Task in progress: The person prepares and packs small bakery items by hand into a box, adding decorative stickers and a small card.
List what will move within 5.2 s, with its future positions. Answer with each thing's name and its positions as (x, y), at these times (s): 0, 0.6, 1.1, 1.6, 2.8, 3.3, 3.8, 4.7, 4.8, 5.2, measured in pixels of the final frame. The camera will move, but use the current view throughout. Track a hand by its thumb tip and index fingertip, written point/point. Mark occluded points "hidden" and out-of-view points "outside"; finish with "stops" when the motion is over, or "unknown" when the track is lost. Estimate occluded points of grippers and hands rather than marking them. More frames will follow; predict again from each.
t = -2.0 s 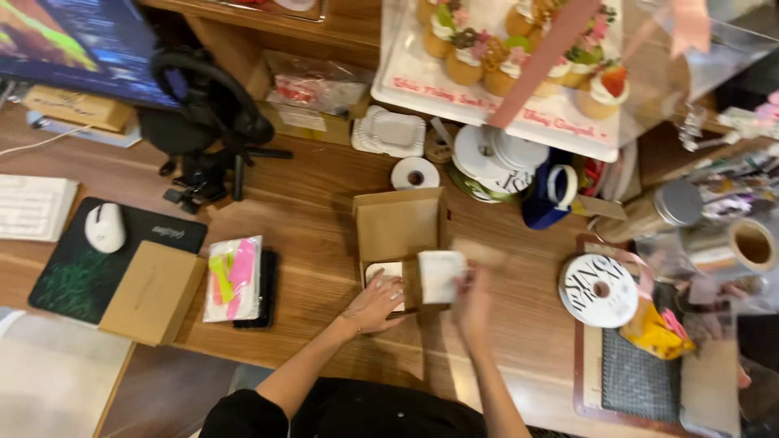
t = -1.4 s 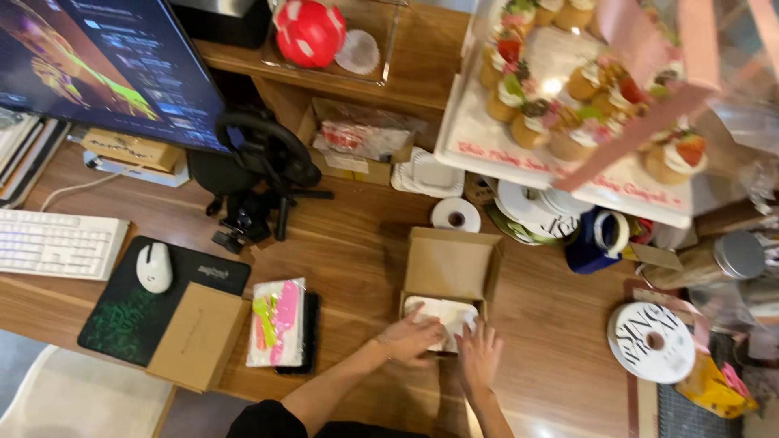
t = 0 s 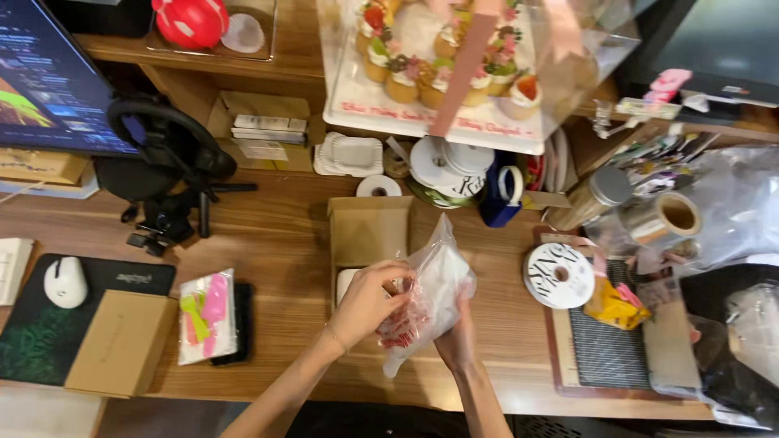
clear plastic bag with red print: (424, 296) (407, 304) (298, 237) (339, 224) (281, 207) stops
small translucent cutlery pouch: hidden hidden hidden (266, 195) (371, 281) (369, 295) (392, 310) (365, 284) (362, 283) (359, 288)
slim white candle box: (269, 123) (269, 123) (269, 123) (269, 123) (269, 123) (269, 123) (269, 123) (280, 116) (272, 105) (324, 281)
left hand: (407, 299)/(416, 277) (402, 294)/(394, 285) (211, 202)/(211, 196) (238, 175)/(245, 176) (347, 296)/(343, 298) (349, 308)/(356, 300) (348, 274)/(347, 271) (288, 119)/(284, 130) (280, 121)/(280, 121) (388, 270)/(363, 224)
right hand: (465, 286)/(430, 271) (420, 276)/(406, 272) (310, 235)/(301, 246) (346, 209)/(321, 211) (397, 300)/(392, 289) (376, 312)/(380, 302) (397, 323)/(403, 309) (381, 263)/(382, 261) (378, 262)/(377, 259) (395, 255)/(385, 247)

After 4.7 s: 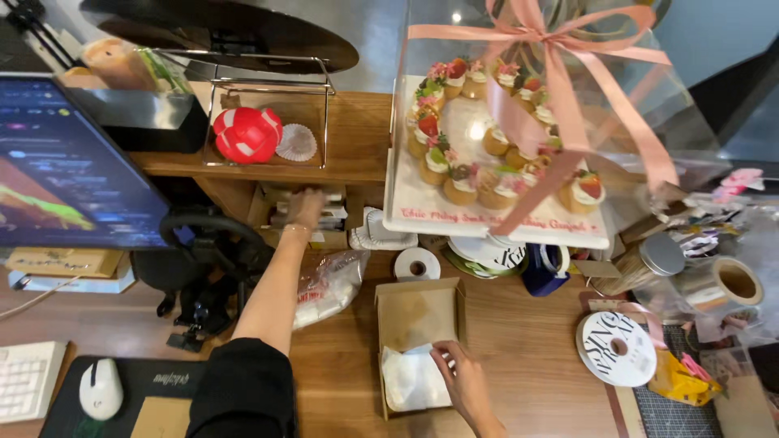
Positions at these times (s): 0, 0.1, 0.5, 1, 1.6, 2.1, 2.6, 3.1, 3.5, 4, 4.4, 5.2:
slim white candle box: (314, 198) (310, 194) (402, 417) outside (452, 432) (471, 408) (436, 372) (382, 374) (348, 344) (309, 201) stops
thin gold candle: hidden hidden hidden hidden hidden hidden hidden (441, 367) (409, 345) (418, 359) (425, 369) (426, 363)
left hand: (321, 199)/(316, 208) (316, 205)/(316, 205) (459, 388)/(430, 339) outside/(502, 398) (495, 412)/(485, 376) (517, 392)/(507, 365) (492, 386)/(491, 374) (427, 374)/(432, 363) (389, 345)/(391, 332) (326, 212)/(330, 190) (279, 335)/(275, 317) outside
right hand: (433, 355)/(433, 352) (432, 358)/(430, 354) (471, 378)/(454, 363) (521, 413)/(498, 412) (503, 401)/(503, 390) (528, 395)/(529, 385) (489, 373)/(480, 361) (449, 358)/(444, 354) (417, 341)/(418, 331) (484, 373)/(481, 382) (443, 377)/(445, 373) outside

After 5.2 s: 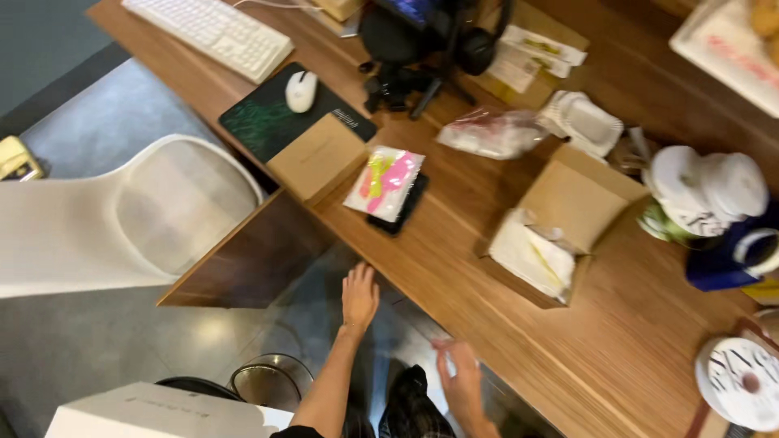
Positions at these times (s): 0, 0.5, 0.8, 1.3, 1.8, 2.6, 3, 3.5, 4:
wooden cabinet door: (347, 253) (317, 269) (303, 278) (304, 297) (291, 307) stops
left hand: (373, 285)/(372, 271) (337, 338)/(327, 308) (309, 341)/(296, 335) (305, 346)/(289, 343) (357, 274)/(359, 269) (373, 260)/(373, 257) (376, 254)/(374, 248) (372, 247)/(376, 243) (376, 246)/(376, 244)
right hand: (439, 351)/(434, 348) (372, 314)/(372, 307) (382, 275)/(383, 264) (374, 243)/(373, 240) (383, 245)/(378, 242) (379, 255)/(375, 251) (382, 256)/(378, 254) (381, 238)/(380, 239) (383, 243)/(380, 241)

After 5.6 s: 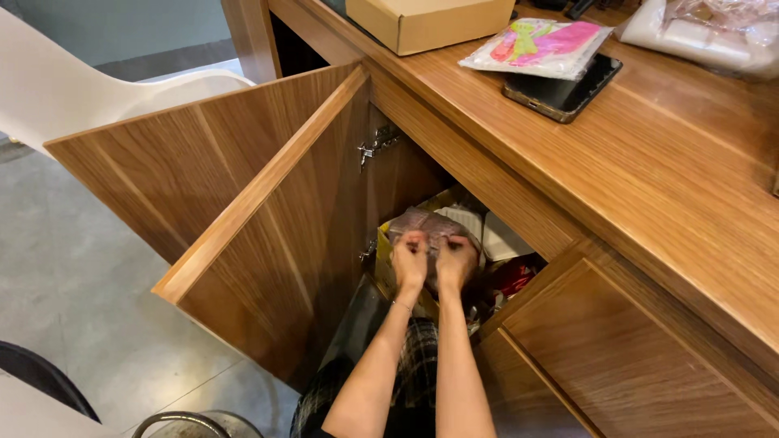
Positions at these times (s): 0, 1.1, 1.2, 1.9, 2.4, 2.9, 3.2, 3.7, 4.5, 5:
wooden cabinet door: (286, 237) (286, 237) (286, 237) (331, 218) (444, 229) (457, 277) hidden hidden hidden hidden
clear plastic bag of small packets: (428, 236) (439, 254) (450, 258) (513, 104) hidden hidden hidden hidden hidden hidden
small pink gingham packet: hidden (445, 273) (449, 299) (572, 151) outside outside outside outside hidden hidden
small pink gingham packet: hidden hidden hidden (662, 164) outside outside outside outside stops
left hand: (425, 238)/(425, 236) (404, 286)/(426, 242) (429, 259)/(429, 249) (327, 197)/(310, 213) (527, 277)/(502, 280) (518, 288)/(514, 302) (749, 239)/(702, 278) outside outside outside
right hand: (443, 238)/(448, 237) (449, 295)/(459, 287) (457, 326)/(466, 325) (667, 182)/(696, 185) outside outside outside outside outside outside

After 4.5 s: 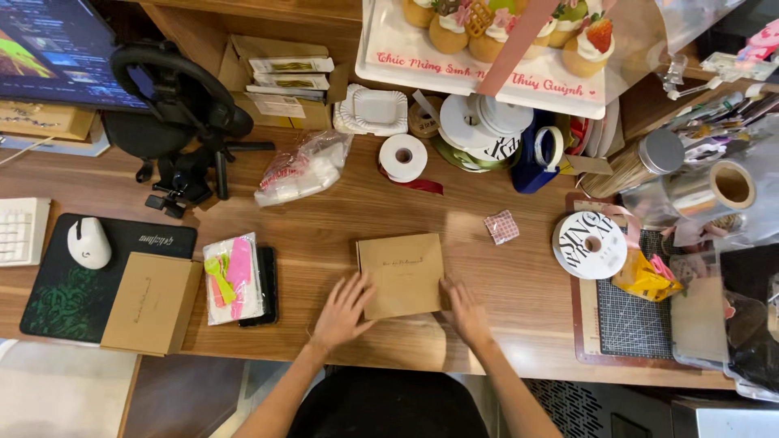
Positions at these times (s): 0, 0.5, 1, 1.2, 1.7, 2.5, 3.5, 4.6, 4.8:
small kraft cardboard box: (400, 275) (401, 258) (410, 222) (411, 220) (400, 228) (470, 263) (476, 269) stops
small kraft cardboard box: (151, 303) (151, 303) (151, 303) (151, 303) (151, 303) (147, 308) (290, 275) (299, 290) (331, 260)
left hand: (374, 318)/(375, 281) (356, 281)/(363, 255) (366, 201)/(363, 199) (363, 196)/(365, 198) (371, 244)/(355, 209) (188, 299)/(140, 301) (247, 279)/(263, 291) (265, 249)/(266, 249) (225, 242)/(219, 231)
right hand: (443, 310)/(440, 279) (444, 292)/(445, 266) (440, 223)/(445, 218) (441, 220)/(449, 214) (433, 253)/(443, 236) (503, 272)/(516, 258) (353, 271)/(353, 266) (387, 283)/(407, 268) (396, 272)/(415, 269)

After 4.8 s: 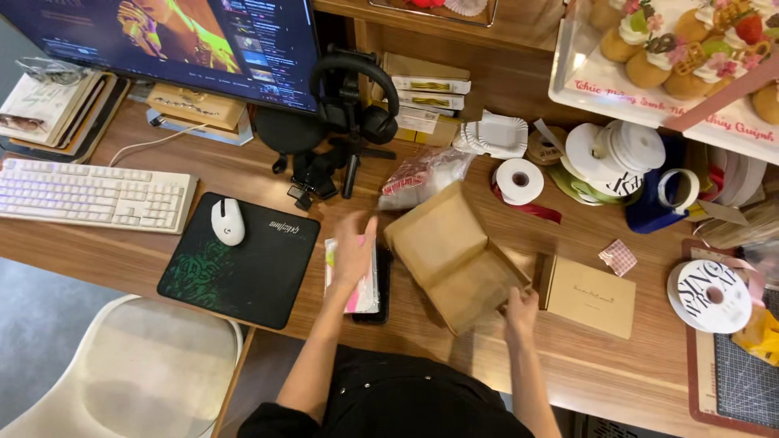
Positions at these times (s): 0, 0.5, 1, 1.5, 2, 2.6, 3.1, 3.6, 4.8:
small kraft cardboard box: (460, 260) (434, 239) (464, 241) (468, 217) stops
clear plastic bag with red print: (422, 178) (422, 178) (422, 178) (422, 178) (422, 178) (425, 156) (419, 167) stops
slim white candle box: (430, 101) (430, 101) (430, 101) (430, 101) (430, 101) (430, 101) (427, 95) (416, 213) (409, 216)
small pink gingham packet: (617, 257) (617, 257) (617, 257) (617, 258) (523, 249) (464, 264) stops
pack of plates with pink and green cutlery: (351, 277) (374, 242) (449, 275) (459, 264) (459, 256) stops
left hand: (380, 227)/(365, 217) (386, 272)/(367, 230) (454, 305)/(477, 276) (454, 276)/(479, 263) (415, 181)/(416, 165) (406, 170)/(418, 163) (402, 169)/(408, 151) (469, 244)/(468, 224) (472, 244)/(480, 206)
right hand: (507, 285)/(522, 285) (466, 288)/(472, 296) (475, 302)/(482, 304) (584, 255)/(612, 237) (530, 252)/(541, 245) (519, 191)/(518, 186) (453, 108)/(455, 104) (470, 225)/(469, 221) (495, 243)/(484, 225)

